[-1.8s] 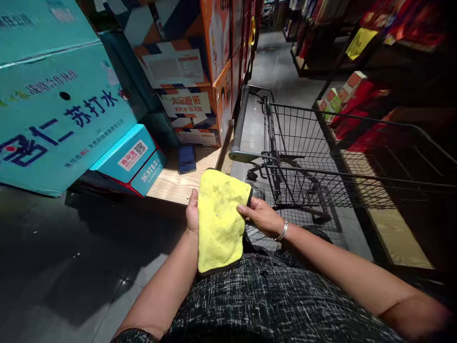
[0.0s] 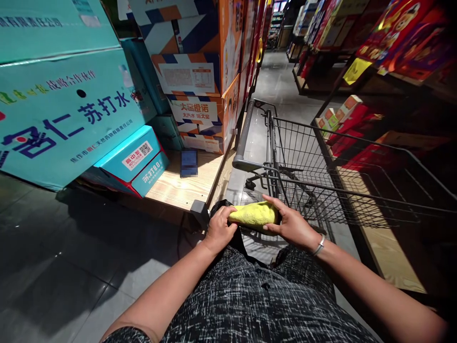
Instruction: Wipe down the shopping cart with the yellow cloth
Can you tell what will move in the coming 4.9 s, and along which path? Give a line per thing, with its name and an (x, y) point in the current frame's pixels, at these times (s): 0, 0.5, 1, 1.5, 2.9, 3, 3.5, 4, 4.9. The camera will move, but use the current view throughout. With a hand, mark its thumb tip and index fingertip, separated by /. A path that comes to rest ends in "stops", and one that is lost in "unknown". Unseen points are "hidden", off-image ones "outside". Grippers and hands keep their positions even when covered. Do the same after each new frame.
yellow cloth: (253, 215) (256, 227) (252, 209) (246, 224) (300, 167) (282, 163) (263, 161) (281, 168) (275, 167)
black wire shopping cart: (316, 177) (316, 177) (316, 177) (316, 177) (316, 177) (339, 168) (337, 165) (347, 171) (372, 174)
left hand: (233, 225)/(239, 214) (240, 223)/(230, 215) (240, 210)/(245, 216) (248, 214)/(247, 210) (237, 174)/(232, 163) (239, 160)/(239, 152) (254, 157)/(257, 154) (277, 165)/(274, 161) (282, 167)/(275, 144)
right hand: (263, 225)/(262, 194) (264, 228)/(270, 223) (256, 218)/(261, 215) (253, 224)/(255, 214) (291, 177)/(293, 164) (279, 173)/(279, 165) (253, 169)/(261, 156) (268, 175)/(274, 150) (260, 182)/(254, 176)

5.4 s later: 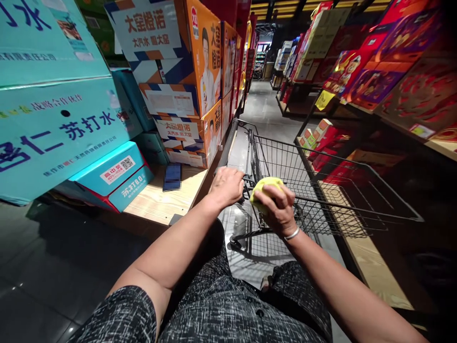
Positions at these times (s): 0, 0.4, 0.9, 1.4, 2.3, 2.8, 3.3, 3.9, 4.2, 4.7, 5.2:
yellow cloth: (266, 191) (293, 197) (252, 187) (253, 186) (258, 211) (258, 209) (274, 198) (306, 198) (270, 185) (328, 198) (355, 207)
black wire shopping cart: (296, 187) (286, 182) (283, 183) (281, 179) (281, 178) (281, 178) (280, 178) (280, 177) (280, 174) stops
left hand: (243, 182)/(248, 177) (251, 186)/(246, 180) (241, 175)/(235, 178) (232, 177)/(231, 176) (236, 180)/(234, 181) (244, 187)/(246, 187) (255, 196)/(258, 183) (257, 198)/(259, 186) (256, 195)/(258, 187) (262, 195)/(262, 188) (260, 189)/(260, 186)
right hand: (258, 202)/(252, 194) (295, 203)/(287, 192) (252, 193)/(246, 184) (258, 195)/(252, 174) (257, 220)/(249, 221) (256, 218)/(248, 216) (268, 211)/(261, 205) (294, 208)/(291, 197) (267, 196)/(261, 183) (329, 208)/(326, 192) (354, 217)/(356, 199)

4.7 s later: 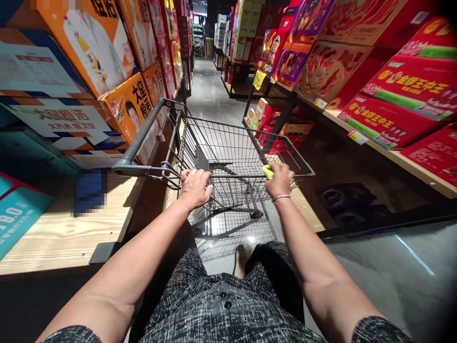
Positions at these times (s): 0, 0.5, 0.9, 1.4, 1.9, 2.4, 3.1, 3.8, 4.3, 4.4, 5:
yellow cloth: (268, 171) (288, 174) (244, 176) (238, 198) (242, 198) (249, 201) (300, 174) (256, 198) (282, 180) (297, 169) (287, 166)
black wire shopping cart: (225, 160) (227, 159) (231, 159) (231, 158) (230, 155) (232, 156) (232, 157) (236, 158) (231, 156) (232, 154) (236, 148)
left hand: (211, 184)/(210, 177) (208, 179)/(209, 174) (212, 178)/(215, 169) (222, 179)/(224, 170) (218, 175)/(222, 168) (217, 173)/(221, 169) (233, 179)/(236, 169) (238, 183)/(241, 173) (237, 177)/(242, 170) (237, 174)/(242, 168) (239, 164)/(239, 156)
right hand: (270, 180)/(267, 167) (288, 182)/(288, 167) (237, 185)/(234, 177) (239, 204)/(232, 198) (243, 204)/(236, 203) (252, 205)/(246, 199) (295, 185)/(300, 170) (256, 204)/(256, 195) (277, 186)/(283, 176) (289, 178)/(294, 166) (284, 171)/(286, 162)

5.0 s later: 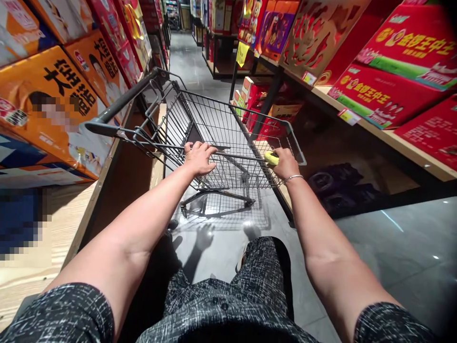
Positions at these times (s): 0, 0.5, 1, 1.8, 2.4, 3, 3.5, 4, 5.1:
yellow cloth: (272, 158) (245, 176) (267, 181) (244, 211) (238, 209) (254, 216) (237, 224) (230, 195) (218, 221)
black wire shopping cart: (211, 143) (221, 150) (215, 149) (218, 149) (214, 149) (217, 152) (214, 149) (207, 150) (201, 151)
left hand: (216, 163)/(217, 152) (226, 166)/(230, 162) (224, 165)/(225, 166) (216, 164)/(218, 167) (211, 164)/(213, 167) (232, 182)/(235, 180) (217, 174)/(218, 175) (221, 186)/(224, 182) (195, 180)/(199, 182)
right hand: (269, 164)/(271, 154) (237, 190)/(230, 183) (270, 193)/(260, 183) (240, 220)/(232, 215) (236, 219)/(229, 218) (252, 226)/(243, 218) (237, 232)/(228, 227) (224, 210)/(218, 205) (218, 236)/(211, 234)

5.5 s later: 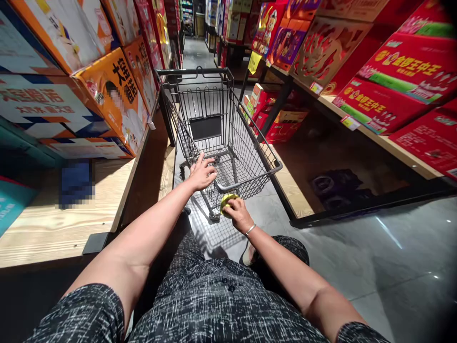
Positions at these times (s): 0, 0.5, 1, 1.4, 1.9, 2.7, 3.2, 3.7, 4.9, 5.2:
yellow cloth: (228, 201) (257, 173) (227, 186) (225, 198) (227, 204) (238, 189) (235, 200) (240, 190) (254, 165) (249, 177)
left hand: (215, 176)/(216, 177) (221, 178)/(215, 185) (220, 174)/(223, 187) (219, 182)/(216, 187) (217, 186)/(214, 186) (219, 186)/(220, 180) (206, 186)/(214, 178) (201, 184)/(210, 176) (202, 180)/(204, 174) (212, 178)/(215, 168)
right hand: (230, 209)/(222, 208) (260, 182)/(249, 173) (223, 198)/(215, 193) (230, 204)/(220, 200) (231, 210)/(221, 206) (241, 197)/(237, 189) (238, 206)/(232, 200) (243, 197)/(239, 188) (256, 172)/(248, 163) (244, 190)/(240, 178)

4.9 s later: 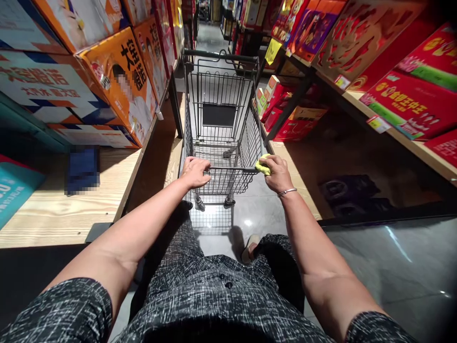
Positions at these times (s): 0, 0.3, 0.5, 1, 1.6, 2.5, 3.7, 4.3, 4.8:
yellow cloth: (264, 165) (257, 177) (241, 192) (236, 198) (248, 172) (257, 170) (248, 186) (244, 185) (232, 187)
black wire shopping cart: (220, 131) (222, 130) (223, 130) (223, 131) (218, 133) (228, 140) (248, 146) (251, 146) (246, 148)
left hand: (208, 176)/(211, 170) (218, 175)/(222, 165) (232, 176)/(235, 166) (227, 178)/(234, 168) (219, 182)/(227, 175) (224, 183)/(222, 182) (232, 184)/(230, 187) (230, 183)/(220, 187) (221, 183)/(223, 183)
right hand: (265, 173)/(258, 162) (251, 190)/(248, 177) (243, 200)/(235, 193) (237, 204)/(230, 199) (250, 180)/(240, 173) (254, 179)/(247, 174) (245, 200)/(239, 187) (243, 195)/(232, 185) (227, 197)/(219, 192)

